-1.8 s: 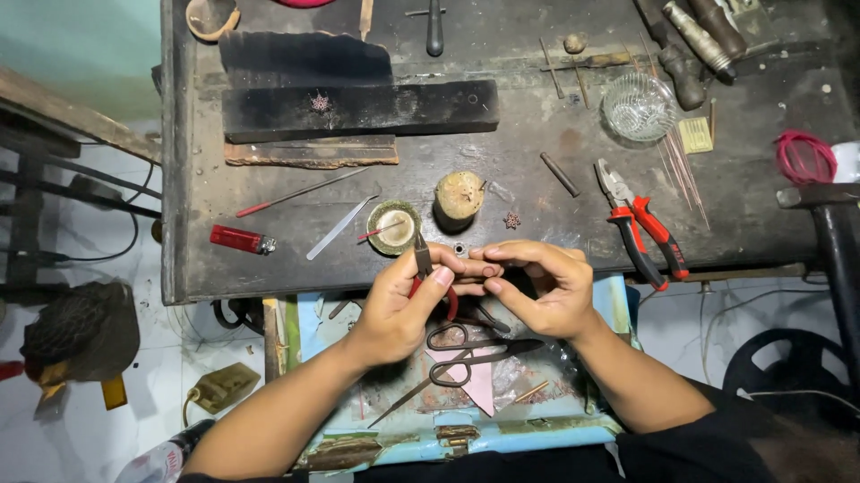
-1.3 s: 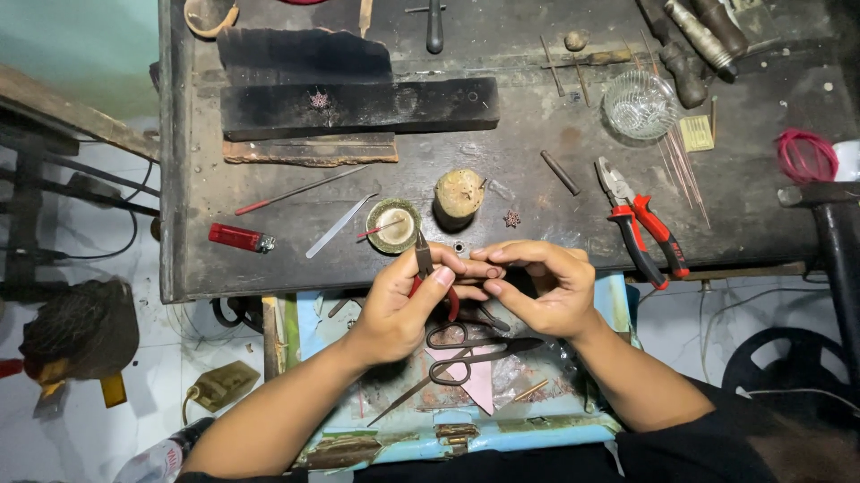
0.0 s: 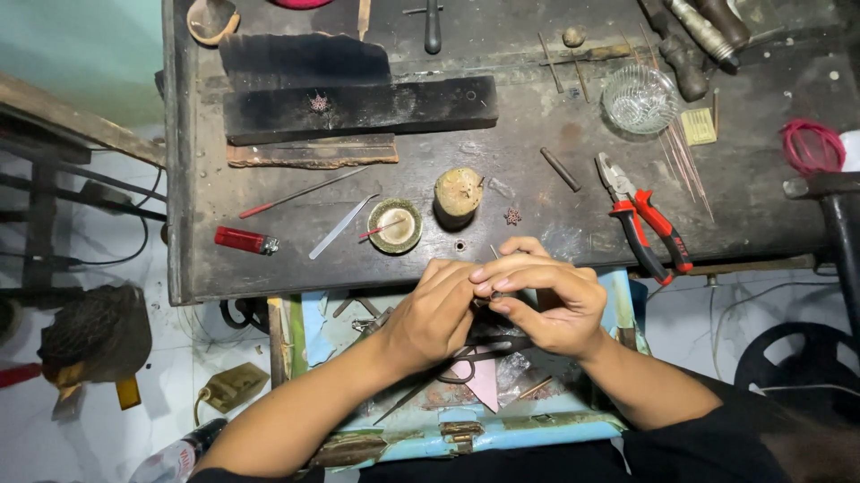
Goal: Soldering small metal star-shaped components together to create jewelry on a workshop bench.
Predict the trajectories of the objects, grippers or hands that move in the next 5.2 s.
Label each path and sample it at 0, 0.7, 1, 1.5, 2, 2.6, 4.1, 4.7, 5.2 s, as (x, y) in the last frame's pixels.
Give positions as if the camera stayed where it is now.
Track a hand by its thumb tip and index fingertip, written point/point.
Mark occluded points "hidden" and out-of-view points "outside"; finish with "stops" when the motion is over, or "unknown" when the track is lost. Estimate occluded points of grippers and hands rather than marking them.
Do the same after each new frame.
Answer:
thin copper wire with looped end: (489, 279) (486, 313) (486, 314) (485, 318) (484, 318) (486, 319) (489, 321) (488, 321) (499, 295)
left hand: (469, 292)/(486, 290) (476, 332)/(471, 317) (480, 337)/(469, 326) (480, 334)/(464, 332) (482, 333)/(463, 333) (482, 342)/(461, 336) (489, 353)/(464, 340) (485, 358)/(468, 343) (467, 293)/(486, 300)
right hand: (489, 302)/(497, 292) (467, 354)/(479, 342) (468, 356)/(480, 346) (471, 358)/(482, 351) (471, 358)/(482, 353) (470, 361)/(477, 352) (476, 357)/(482, 352) (470, 358)/(477, 348) (500, 306)/(509, 294)

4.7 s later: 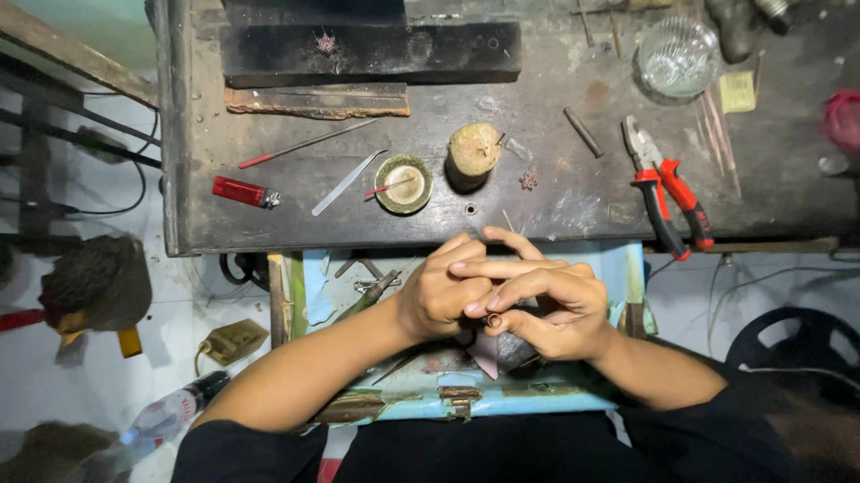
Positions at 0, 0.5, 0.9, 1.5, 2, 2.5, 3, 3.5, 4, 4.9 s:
small red-handled needle-nose pliers: hidden (468, 292) (444, 257) (440, 254) (441, 256) (440, 257) (443, 258) (464, 261) (484, 280) (476, 277)
thin copper wire with looped end: (500, 284) (513, 259) (511, 234) (505, 233) (506, 232) (508, 229) (508, 222) stops
left hand: (495, 323)/(476, 307) (478, 255)/(497, 264) (452, 246)/(475, 253) (452, 245)/(473, 260) (452, 243)/(472, 259) (451, 244)/(471, 260) (460, 253)/(475, 245) (476, 255)/(495, 230) (493, 277)/(511, 266) (483, 274)/(504, 265)
right hand: (480, 322)/(486, 311) (514, 270)/(524, 257) (496, 265)/(515, 247) (497, 261)/(507, 244) (500, 260)/(510, 245) (500, 260)/(504, 249) (509, 248)/(524, 242) (515, 229)/(532, 209) (516, 231)/(528, 222) (509, 235)/(518, 230)

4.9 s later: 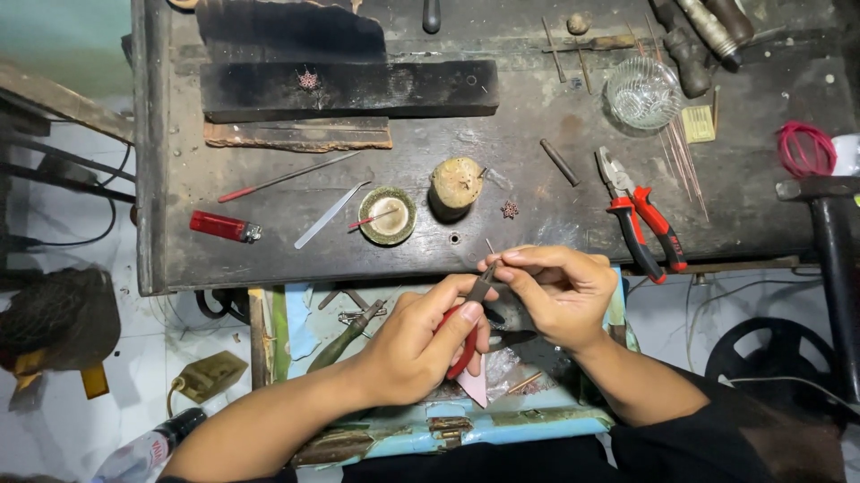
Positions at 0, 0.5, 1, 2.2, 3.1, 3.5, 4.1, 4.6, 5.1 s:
small red-handled needle-nose pliers: (468, 313) (465, 311) (467, 312) (458, 293) (451, 287) (452, 286) (472, 301) stops
left hand: (475, 309)/(495, 299) (474, 310)/(489, 306) (475, 309)/(493, 301) (465, 289)/(490, 282) (461, 278)/(481, 272) (463, 282)/(483, 271) (483, 299)/(507, 307) (478, 297)/(502, 302) (479, 297)/(501, 312)
right hand: (497, 268)/(506, 263) (497, 268)/(503, 266) (503, 264)/(511, 248) (501, 263)/(513, 247) (493, 256)/(502, 239) stops

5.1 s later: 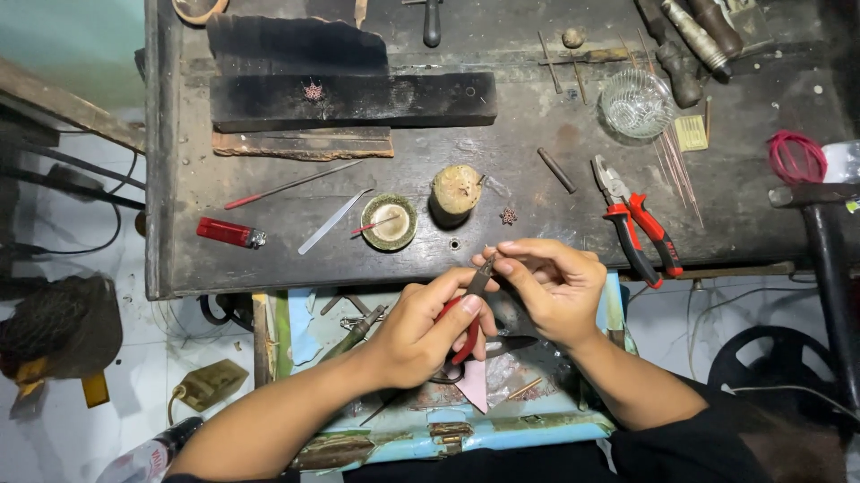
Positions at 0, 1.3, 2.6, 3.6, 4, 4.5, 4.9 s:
thin copper wire with looped end: (492, 255) (494, 256) (500, 254) (497, 272) (498, 293) (495, 302) (492, 306)
left hand: (477, 300)/(499, 316) (474, 300)/(501, 301) (468, 292)/(495, 286) (488, 304)/(500, 284) (481, 322)/(477, 309) (484, 322)/(474, 312) (484, 324)/(468, 329)
right hand: (500, 260)/(505, 247) (505, 254)/(502, 252) (501, 260)/(509, 239) (502, 291)/(510, 282) (489, 339)/(494, 327) (486, 351)/(490, 344) (484, 358)/(484, 348)

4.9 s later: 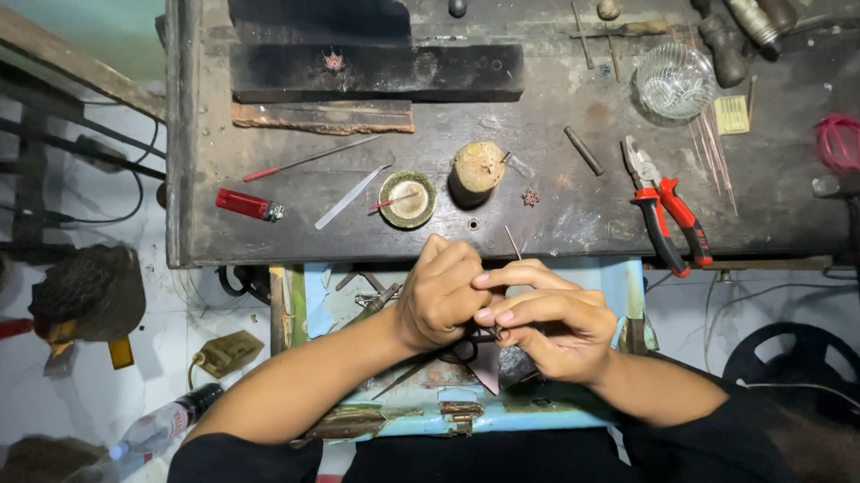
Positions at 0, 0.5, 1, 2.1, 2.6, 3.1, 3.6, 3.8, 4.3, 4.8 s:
small red-handled needle-nose pliers: hidden hidden hidden hidden hidden hidden hidden hidden (484, 255) (457, 252)
thin copper wire with looped end: (507, 284) (506, 289) (508, 283) (500, 273) (500, 272) (498, 269) (501, 262) (496, 267) (498, 241) (490, 239)
left hand: (497, 302)/(480, 307) (498, 305)/(480, 307) (503, 297)/(485, 300) (493, 299)/(493, 306) (497, 292)/(492, 299) (495, 288)/(487, 296) (502, 286)/(493, 296) (487, 277)/(491, 295) (492, 254)/(496, 273) (457, 238)/(477, 245)
right hand: (496, 336)/(497, 326) (500, 337)/(500, 329) (503, 324)/(500, 316) (490, 301)/(507, 292) (493, 294)/(500, 279) (494, 290)/(496, 278) (500, 284)/(505, 277) (487, 286)/(490, 268) (501, 251)/(513, 245) (492, 256)/(508, 239)

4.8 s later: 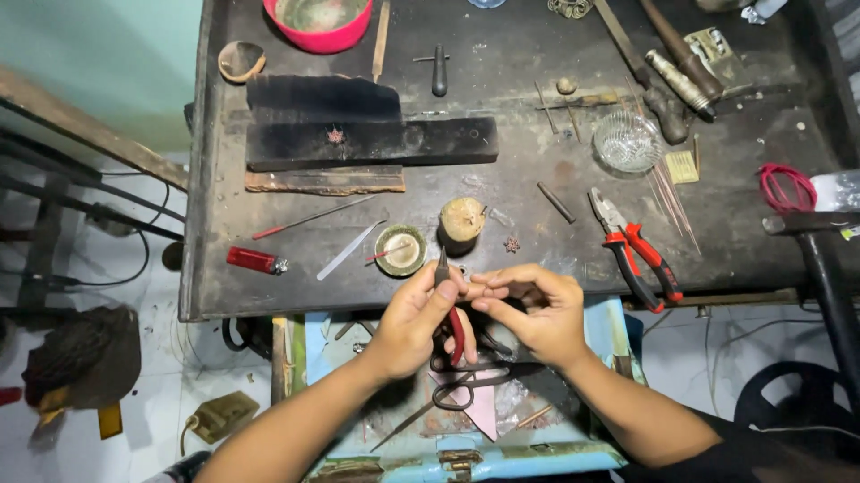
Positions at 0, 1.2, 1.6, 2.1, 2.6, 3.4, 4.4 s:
small red-handled needle-nose pliers: (446, 298) (447, 306) (450, 311) (450, 312) (480, 331) (472, 345) (471, 362)
thin copper wire with looped end: (476, 284) (487, 292) (491, 295) (493, 296) (492, 305) (488, 321) (488, 332)
left hand: (446, 285)/(465, 291) (451, 294)/(470, 298) (451, 304)/(469, 308) (452, 308)/(470, 310) (486, 329)/(493, 316) (477, 329)/(475, 321) (487, 332)/(466, 345)
right hand: (478, 301)/(492, 285) (483, 306)/(490, 281) (485, 306)/(494, 296) (489, 307)/(494, 297) (494, 331)/(503, 322) (482, 349)/(488, 342) (479, 366)/(484, 362)

